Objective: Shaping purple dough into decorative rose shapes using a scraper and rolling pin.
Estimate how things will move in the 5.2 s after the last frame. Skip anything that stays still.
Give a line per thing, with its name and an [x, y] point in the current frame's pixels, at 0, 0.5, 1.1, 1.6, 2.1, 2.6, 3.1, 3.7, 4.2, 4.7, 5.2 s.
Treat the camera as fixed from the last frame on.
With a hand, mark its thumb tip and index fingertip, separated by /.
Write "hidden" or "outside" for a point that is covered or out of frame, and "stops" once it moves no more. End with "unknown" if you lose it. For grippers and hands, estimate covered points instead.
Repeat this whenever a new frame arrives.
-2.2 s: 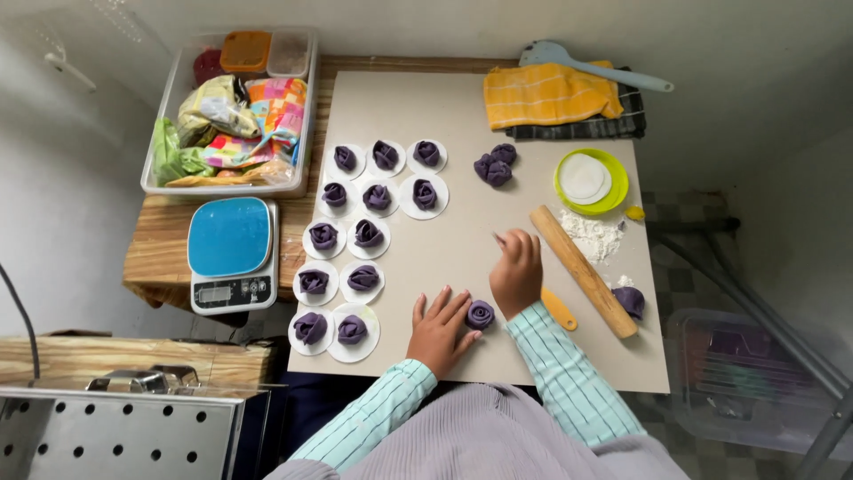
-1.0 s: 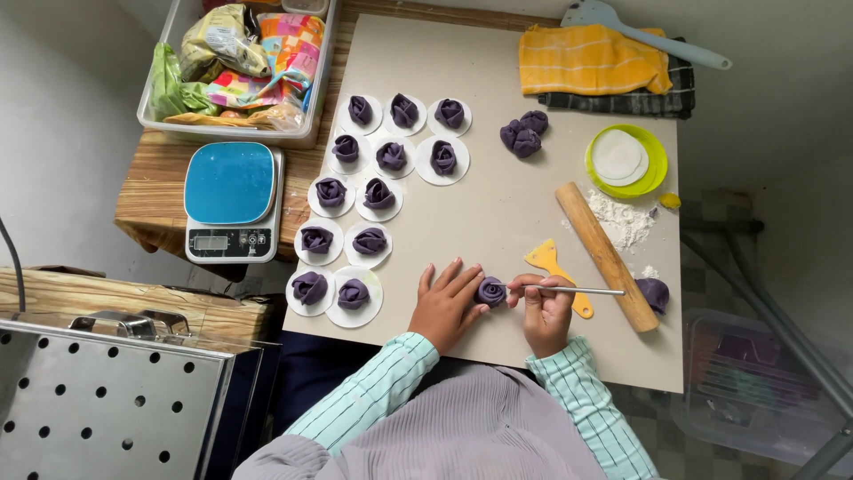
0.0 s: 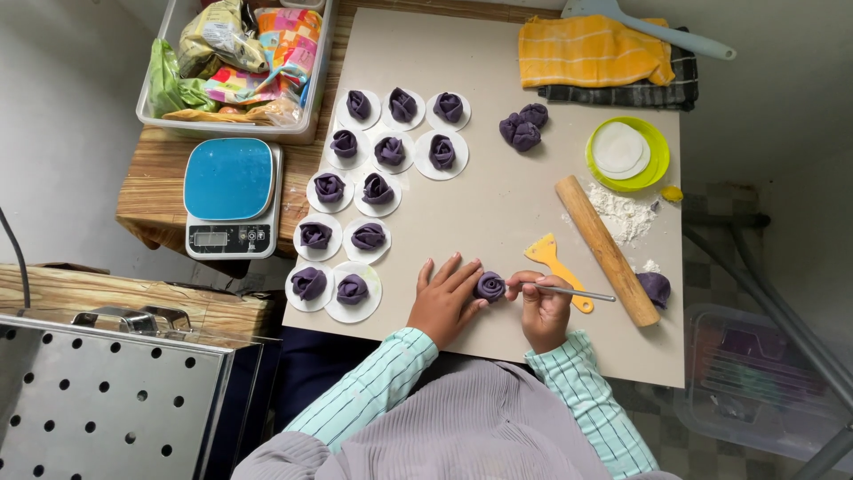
thin metal chopstick: [562, 291] [559, 296] [552, 292] [543, 288] [547, 282] [547, 286] [550, 285] [552, 290] [572, 256] [519, 250] [522, 261]
right hand: [530, 285]/[536, 283] [529, 293]/[534, 284] [524, 288]/[523, 285] [514, 288]/[514, 284] [516, 291]/[517, 284] [516, 285]/[518, 281] [520, 282]/[522, 279] [524, 287]/[526, 281] [547, 274]/[556, 260] [523, 270]/[525, 258] [491, 301]/[501, 270]

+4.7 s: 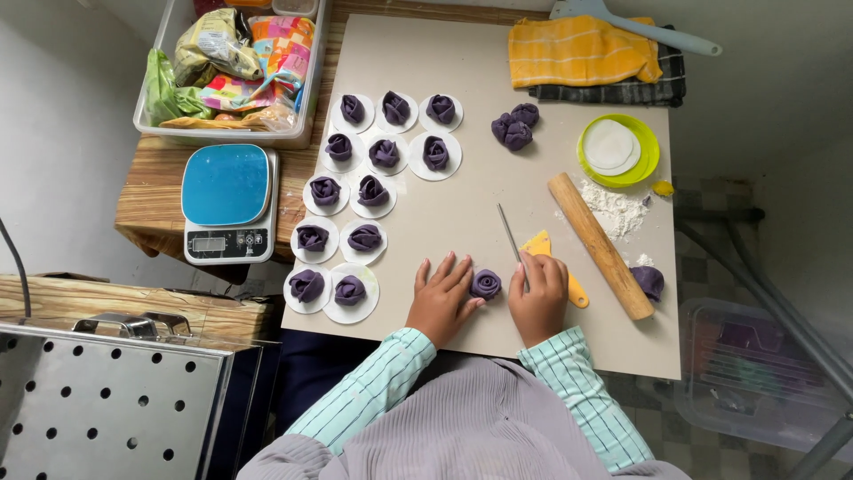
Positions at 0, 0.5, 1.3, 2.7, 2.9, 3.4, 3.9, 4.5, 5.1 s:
round white paper liner: hidden hidden hidden [636, 139] [631, 139] [671, 161] [470, 288] [439, 303] [453, 300]
yellow plastic scraper: [545, 255] [545, 255] [545, 255] [545, 255] [545, 255] [545, 255] [545, 255] [552, 268] [559, 291]
left hand: [482, 300]/[474, 268] [485, 309]/[484, 261] [490, 263]/[485, 220] [482, 266]/[483, 219] unknown
right hand: [517, 266]/[519, 254] [486, 297]/[495, 266] [582, 213]/[592, 194] [642, 152]/[645, 160] [644, 148]/[637, 160] [644, 180]/[641, 172] [466, 319]/[469, 327] [561, 287]/[580, 278] [581, 302]/[578, 299]

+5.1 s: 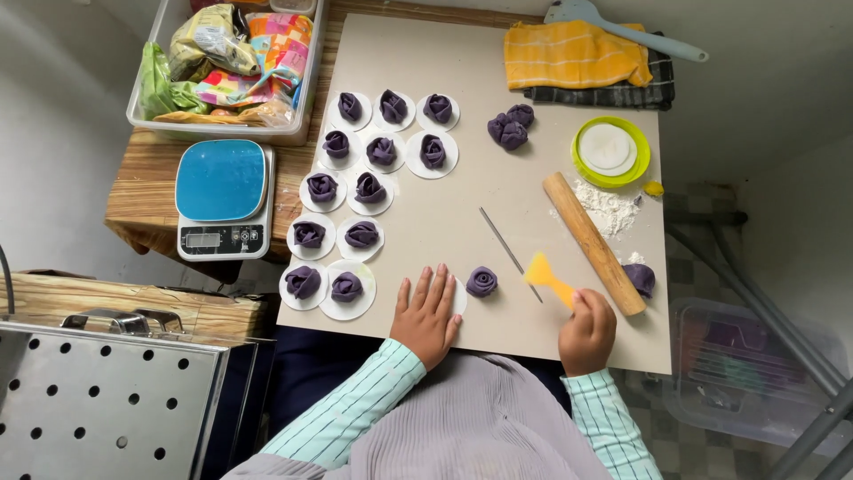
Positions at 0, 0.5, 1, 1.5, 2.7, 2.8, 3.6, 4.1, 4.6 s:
purple dough rose: [481, 281] [481, 281] [484, 280] [482, 278] [480, 277] [482, 277] [441, 294] stops
yellow plastic scraper: [557, 287] [548, 304] [524, 307] [518, 300] [513, 296] [513, 296] [476, 311] stops
left hand: [460, 316]/[453, 278] [463, 314]/[451, 274] [482, 301]/[473, 262] [480, 294]/[476, 267] [479, 290]/[473, 265] [480, 288]/[475, 261] [440, 307]/[433, 278] stops
right hand: [577, 298]/[575, 295] [565, 319]/[562, 300] [541, 316]/[538, 304] [534, 306]/[530, 295] [537, 296]/[528, 289] [540, 295]/[530, 287] [495, 308]/[484, 302] [488, 309]/[479, 302] [494, 317]/[485, 310]

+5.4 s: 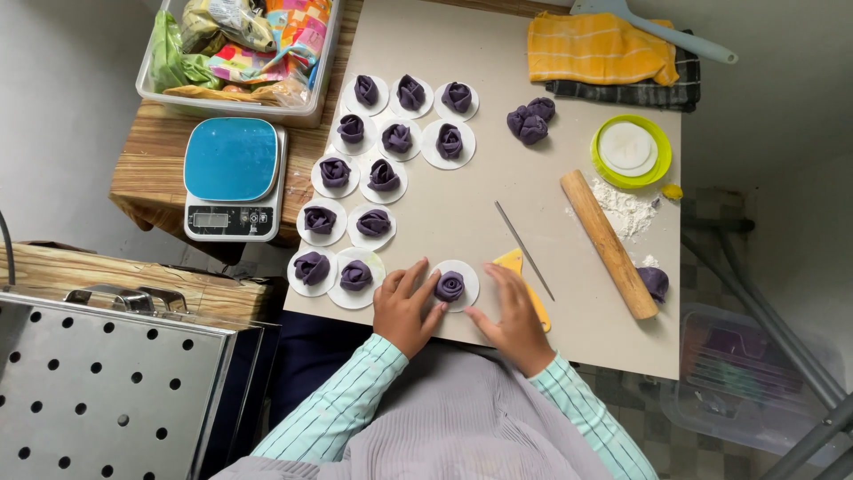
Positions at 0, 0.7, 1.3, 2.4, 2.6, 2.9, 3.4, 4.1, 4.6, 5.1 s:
left hand: [443, 306]/[436, 272] [446, 309]/[442, 271] [442, 310]/[442, 281] [447, 313]/[450, 292] [447, 312]/[450, 291] [447, 312]/[452, 293] [443, 313]/[449, 292] [440, 314]/[448, 293] [440, 313]/[447, 291] [440, 312]/[441, 279]
right hand: [469, 307]/[488, 268] [451, 300]/[451, 269] [463, 304]/[468, 271] [461, 301]/[467, 271] [463, 301]/[468, 271] [462, 299]/[468, 269] stops

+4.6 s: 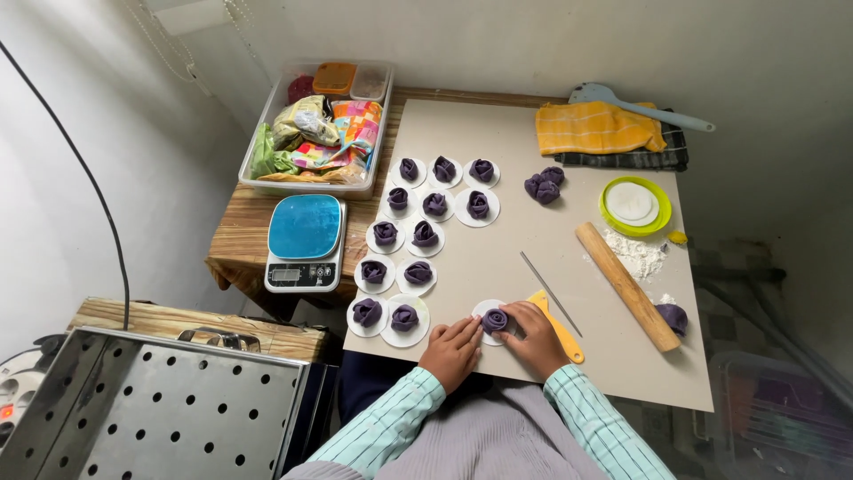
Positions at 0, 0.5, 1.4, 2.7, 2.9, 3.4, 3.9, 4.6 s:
purple dough rose: [494, 320] [494, 318] [496, 318] [493, 315] [493, 315] [493, 315] [478, 282] [467, 240]
round white paper liner: [492, 320] [492, 320] [492, 320] [492, 320] [492, 320] [492, 320] [477, 285] [467, 243]
left hand: [480, 348]/[485, 328] [480, 346]/[480, 317] [483, 346]/[483, 320] [498, 368]/[488, 325] [500, 369]/[489, 326] [509, 386]/[495, 337] [503, 349]/[485, 300] [492, 300]/[468, 262]
right hand: [495, 334]/[500, 307] [495, 330]/[499, 307] [499, 333]/[507, 304] [515, 340]/[507, 314] [513, 340]/[507, 313] [518, 338]/[509, 321] [493, 307]/[492, 292] [492, 270]/[490, 252]

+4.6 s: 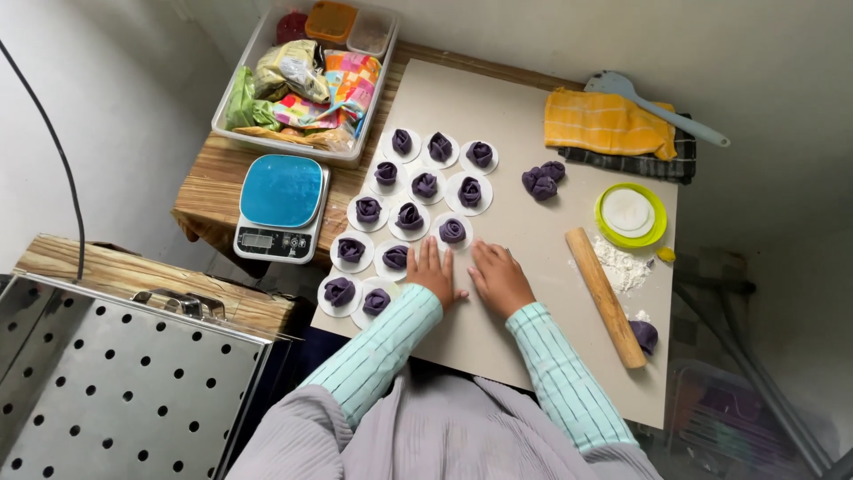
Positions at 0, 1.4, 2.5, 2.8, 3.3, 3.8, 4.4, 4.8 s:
yellow plastic scraper: hidden [560, 286] [566, 308] stops
purple dough ball: [544, 188] [544, 188] [546, 184] [547, 183] [549, 188] [530, 220] [505, 262] [487, 293]
purple dough ball: [529, 180] [529, 180] [529, 180] [529, 180] [533, 178] [539, 194] stops
left hand: [468, 296]/[450, 252] [495, 336]/[494, 296] [550, 213]/[561, 179] [546, 203]/[556, 184] [550, 201]/[557, 187] [552, 223]/[554, 216] [500, 295]/[520, 279] [486, 301]/[495, 285]
right hand: [473, 267]/[474, 247] [546, 315]/[550, 298] [534, 293]/[535, 271] [533, 291]/[534, 272] [533, 294]/[533, 275] [534, 297]/[535, 276] [535, 297]/[537, 275] [521, 302]/[521, 279]

